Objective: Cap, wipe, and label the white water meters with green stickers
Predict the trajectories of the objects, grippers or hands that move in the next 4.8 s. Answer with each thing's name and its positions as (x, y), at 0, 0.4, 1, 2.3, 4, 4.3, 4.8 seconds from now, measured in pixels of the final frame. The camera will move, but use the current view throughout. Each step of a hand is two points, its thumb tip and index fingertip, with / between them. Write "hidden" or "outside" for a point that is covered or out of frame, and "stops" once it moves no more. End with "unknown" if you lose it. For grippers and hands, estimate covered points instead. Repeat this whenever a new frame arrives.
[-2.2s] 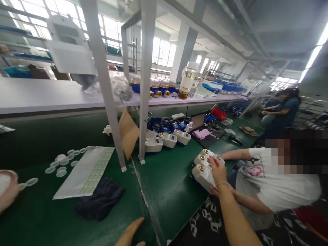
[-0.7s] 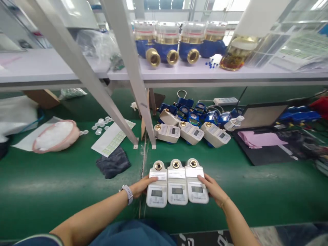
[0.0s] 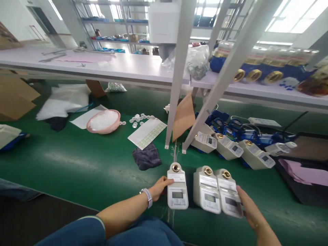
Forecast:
white water meter with blue base: (177, 187) (110, 180) (84, 170) (95, 167) (101, 174) stops
white water meter with blue base: (229, 194) (224, 189) stops
left hand: (173, 179)/(172, 179) (106, 173)/(112, 171) (71, 172)/(83, 167) (89, 162)/(94, 162) unknown
right hand: (235, 186)/(232, 187) (164, 154)/(172, 149) (125, 127)/(128, 125) (120, 133)/(123, 133) (93, 150)/(100, 152) (98, 146)/(99, 149) (98, 146)/(100, 148)

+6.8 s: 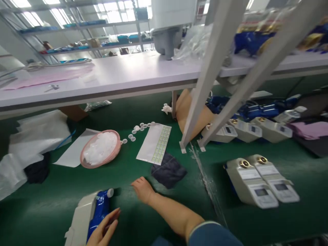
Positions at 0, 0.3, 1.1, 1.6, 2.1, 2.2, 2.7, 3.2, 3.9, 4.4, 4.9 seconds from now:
white water meter with blue base: (249, 183) (249, 183) (231, 215) (161, 238) (142, 232) (141, 228) (140, 221) (143, 226) (141, 228) (140, 232) (143, 234)
small translucent plastic cap: hidden (195, 219) (255, 191) (152, 196) hidden hidden hidden hidden hidden hidden hidden
small translucent plastic cap: hidden hidden hidden hidden hidden (135, 138) (135, 138) (143, 200) (143, 201) (138, 203) (143, 201)
left hand: (124, 215)/(126, 205) (197, 197)/(192, 185) (240, 223)/(221, 197) outside/(152, 230) (128, 227)/(132, 215) (129, 220)/(132, 212) (129, 221)/(130, 209) (131, 219)/(131, 211) (132, 221)/(132, 212) (131, 223)/(130, 211) (131, 231)/(130, 220)
right hand: (135, 186)/(133, 186) (195, 208)/(188, 208) (265, 192)/(254, 184) (153, 197)/(147, 196) (139, 193)/(142, 199) (139, 181)/(140, 182) (131, 147)/(128, 144) (129, 205)/(130, 199) (123, 191)/(126, 190) (120, 194)/(124, 196) (121, 199)/(124, 199)

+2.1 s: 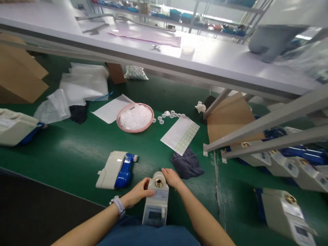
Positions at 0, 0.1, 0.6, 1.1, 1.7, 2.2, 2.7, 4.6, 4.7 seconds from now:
white water meter with blue base: (156, 200) (158, 197) (158, 192) (158, 196) (159, 198) (158, 200) (159, 202) (144, 177) (144, 177)
small translucent plastic cap: hidden (161, 121) (161, 121) (167, 177) (163, 178) (157, 177) (162, 178) hidden hidden
right hand: (160, 170)/(160, 175) (162, 160)/(162, 162) (158, 128)/(156, 124) (163, 177)/(161, 172) (155, 163)/(154, 162) (150, 164)/(149, 166) (153, 168)/(151, 169) (158, 136)/(157, 132) (159, 139)/(159, 136)

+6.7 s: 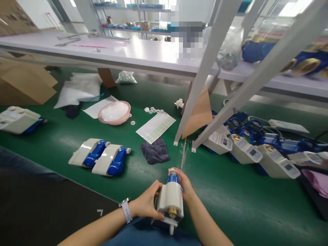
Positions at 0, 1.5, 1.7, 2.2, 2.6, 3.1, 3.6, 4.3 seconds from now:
white water meter with blue base: (171, 198) (171, 199) (171, 199) (169, 195) (171, 201) (173, 197) (169, 198) (151, 171)
dark gray cloth: (155, 151) (155, 151) (155, 151) (155, 151) (155, 151) (155, 154) (154, 195) (126, 209)
small translucent plastic cap: (172, 171) hidden hidden hidden hidden hidden hidden (157, 168)
left hand: (164, 220)/(167, 191) (170, 191)/(166, 182) (170, 191)/(166, 183) (166, 190)/(164, 181) (169, 192)/(167, 182) (149, 161)/(150, 157) (149, 210)/(152, 188) (108, 198)/(127, 194)
right hand: (175, 170)/(173, 168) (173, 171)/(168, 167) (171, 162)/(169, 165) (166, 161)/(166, 165) (165, 161)/(167, 163) (169, 174)/(173, 169) (164, 172)/(171, 168) (116, 204)/(122, 179)

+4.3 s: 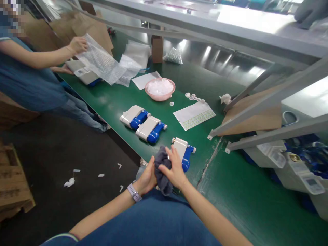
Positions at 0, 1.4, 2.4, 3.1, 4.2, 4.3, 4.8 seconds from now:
dark gray cloth: (163, 171) (172, 153) (137, 114) (137, 129) (158, 125) (159, 126) (191, 153)
left hand: (156, 156)/(167, 160) (131, 135)/(136, 142) (117, 122)/(124, 126) (119, 116)/(123, 121) (135, 125)/(140, 136) (135, 123)/(142, 134) (138, 122)/(143, 131)
right hand: (160, 164)/(166, 147) (163, 157)/(159, 148) (124, 109)/(129, 103) (123, 120)/(126, 115) (146, 119)/(153, 113) (147, 119)/(151, 114) (179, 140)/(187, 139)

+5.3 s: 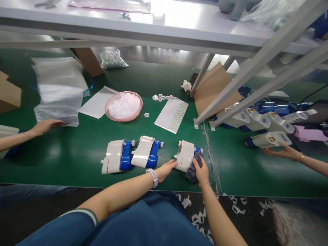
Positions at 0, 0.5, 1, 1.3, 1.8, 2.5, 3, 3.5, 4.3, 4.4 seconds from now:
white water meter with blue base: (187, 156) (173, 149) stops
dark gray cloth: (194, 169) (183, 152) (203, 147) (198, 138) stops
sheet of green stickers: (172, 114) (172, 114) (172, 114) (172, 114) (171, 118) (177, 92) (135, 126) (92, 144) (88, 157) (90, 157)
small translucent plastic cap: (201, 150) (182, 136) stops
small translucent plastic cap: (180, 143) (161, 139) (161, 139) (161, 139) (161, 139) (161, 139) hidden hidden hidden hidden
left hand: (179, 163)/(177, 159) (168, 168)/(166, 163) (166, 169)/(163, 162) (161, 145)/(161, 144) (168, 139)/(167, 141) (165, 116)/(149, 100) (101, 110)/(109, 108) (41, 125)/(61, 123) (64, 140)/(80, 135) (70, 140)/(83, 137)
right hand: (196, 161)/(199, 157) (181, 145)/(182, 141) (203, 143)/(206, 139) (187, 119)/(189, 115) (180, 101)/(182, 96) (181, 79)/(179, 82) (150, 89)/(151, 84) (83, 154)/(97, 132) (79, 139)/(78, 128) (79, 138)/(76, 130)

